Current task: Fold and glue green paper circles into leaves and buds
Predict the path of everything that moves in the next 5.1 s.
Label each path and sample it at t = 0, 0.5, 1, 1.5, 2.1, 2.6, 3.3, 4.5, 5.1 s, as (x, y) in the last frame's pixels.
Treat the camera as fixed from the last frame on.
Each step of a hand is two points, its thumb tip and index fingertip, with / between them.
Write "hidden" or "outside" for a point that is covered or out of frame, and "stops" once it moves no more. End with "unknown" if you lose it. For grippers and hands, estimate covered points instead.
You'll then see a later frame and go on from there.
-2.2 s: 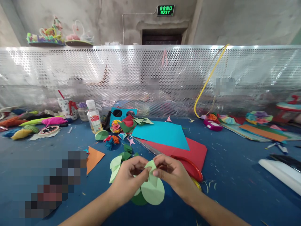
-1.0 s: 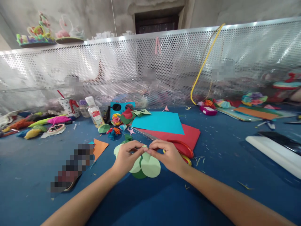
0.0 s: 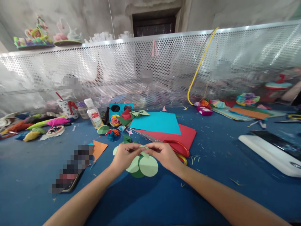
light green paper circle: (144, 150) (143, 150) (137, 144) (136, 142) (141, 147) (143, 143) (142, 142) (145, 145) (144, 149)
left hand: (144, 148)/(145, 151) (143, 146)/(143, 147) (142, 144)/(140, 144) (140, 143)/(140, 145) (145, 150)/(144, 151) (143, 145)/(144, 146) (138, 140)/(142, 143) (145, 148)/(145, 147) (144, 148)/(147, 149)
right hand: (146, 149)/(143, 149) (143, 156)/(139, 144) (145, 149)/(142, 145) (161, 156)/(165, 147) (145, 147)/(145, 145) (147, 147)/(147, 140) (152, 145)/(145, 142) (148, 146)/(146, 144) (147, 148)/(144, 148)

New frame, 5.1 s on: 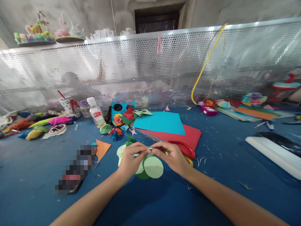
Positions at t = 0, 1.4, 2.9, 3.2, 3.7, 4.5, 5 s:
left hand: (150, 150)/(153, 151) (152, 150)/(151, 147) (151, 150)/(152, 155) (151, 149)/(152, 157) (158, 160)/(153, 155) (158, 159)/(156, 151) (156, 157)/(153, 152)
right hand: (153, 150)/(150, 149) (154, 149)/(151, 146) (153, 150)/(155, 155) (153, 150)/(157, 158) (154, 150)/(159, 159) (156, 146)/(161, 155) (153, 151)/(154, 157)

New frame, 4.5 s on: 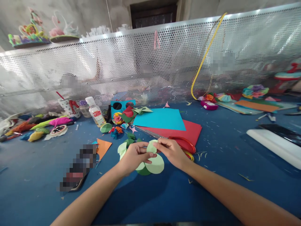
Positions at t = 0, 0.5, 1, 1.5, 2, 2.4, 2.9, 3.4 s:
light green paper circle: (152, 148) (150, 149) (151, 149) (156, 151) (152, 144) (154, 145) (143, 138) (136, 134)
red and yellow scissors: (168, 139) (168, 139) (168, 139) (168, 139) (168, 139) (168, 139) (167, 141) (167, 145)
left hand: (158, 155)/(156, 147) (156, 153)/(153, 148) (151, 150)/(154, 155) (156, 155)/(157, 153) (152, 147)/(152, 146) (150, 148)/(153, 146) (141, 137)/(143, 140) (136, 134)/(135, 134)
right hand: (155, 142)/(161, 151) (153, 148)/(154, 153) (153, 147)/(151, 148) (159, 145)/(157, 147) (155, 143)/(152, 138) (155, 145)/(154, 143) (167, 142)/(169, 141) (173, 151)/(174, 146)

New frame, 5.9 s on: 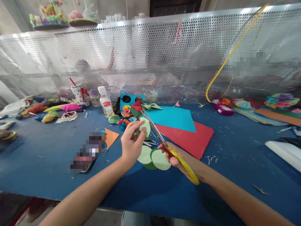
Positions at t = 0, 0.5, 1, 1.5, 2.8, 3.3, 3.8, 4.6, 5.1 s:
red and yellow scissors: (166, 146) (165, 146) (166, 148) (166, 149) hidden (172, 141) (172, 145) (172, 146) (174, 141)
left hand: (145, 130)/(145, 122) (147, 131)/(147, 122) (145, 128)/(145, 124) (144, 126)/(139, 129) (144, 127)/(136, 132) (144, 126)/(141, 128) (146, 127)/(144, 127) stops
right hand: (167, 159)/(159, 149) (168, 160)/(158, 149) (168, 159)/(160, 151) (169, 159)/(166, 155) unknown

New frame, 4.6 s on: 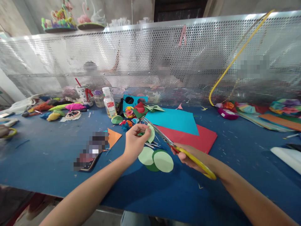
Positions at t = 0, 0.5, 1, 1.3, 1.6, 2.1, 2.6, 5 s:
red and yellow scissors: (175, 148) (177, 143) (178, 138) (175, 147) (174, 147) (174, 147) (175, 146) (174, 149)
right hand: (173, 154)/(177, 153) (172, 149)/(178, 150) (174, 143)/(176, 146) (175, 153)/(172, 152) (176, 154)/(172, 153) (174, 154)/(173, 153) (170, 152)/(177, 153) (177, 156)/(169, 156)

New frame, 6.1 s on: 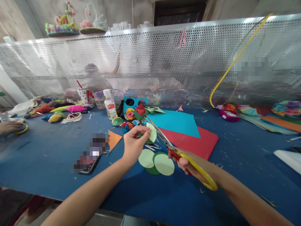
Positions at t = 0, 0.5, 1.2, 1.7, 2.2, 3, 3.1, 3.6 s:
light green paper circle: (152, 132) (151, 133) (150, 132) (150, 132) (151, 132) (154, 130) (154, 130) (165, 142)
red and yellow scissors: (174, 151) (175, 151) (175, 150) (175, 150) (176, 146) (175, 139) (176, 137) (178, 137)
left hand: (150, 131)/(149, 131) (150, 131)/(149, 131) (148, 130)/(148, 130) (149, 130)/(148, 130) (149, 130)/(149, 130) (154, 134)/(152, 127) (154, 134)/(153, 128) (159, 149)/(166, 147)
right hand: (176, 159)/(173, 159) (173, 153)/(176, 156) (172, 156)/(175, 156) (173, 157)/(176, 156) (171, 151)/(177, 154) (177, 144)/(180, 142) (177, 142)/(180, 140) (172, 139)/(170, 134)

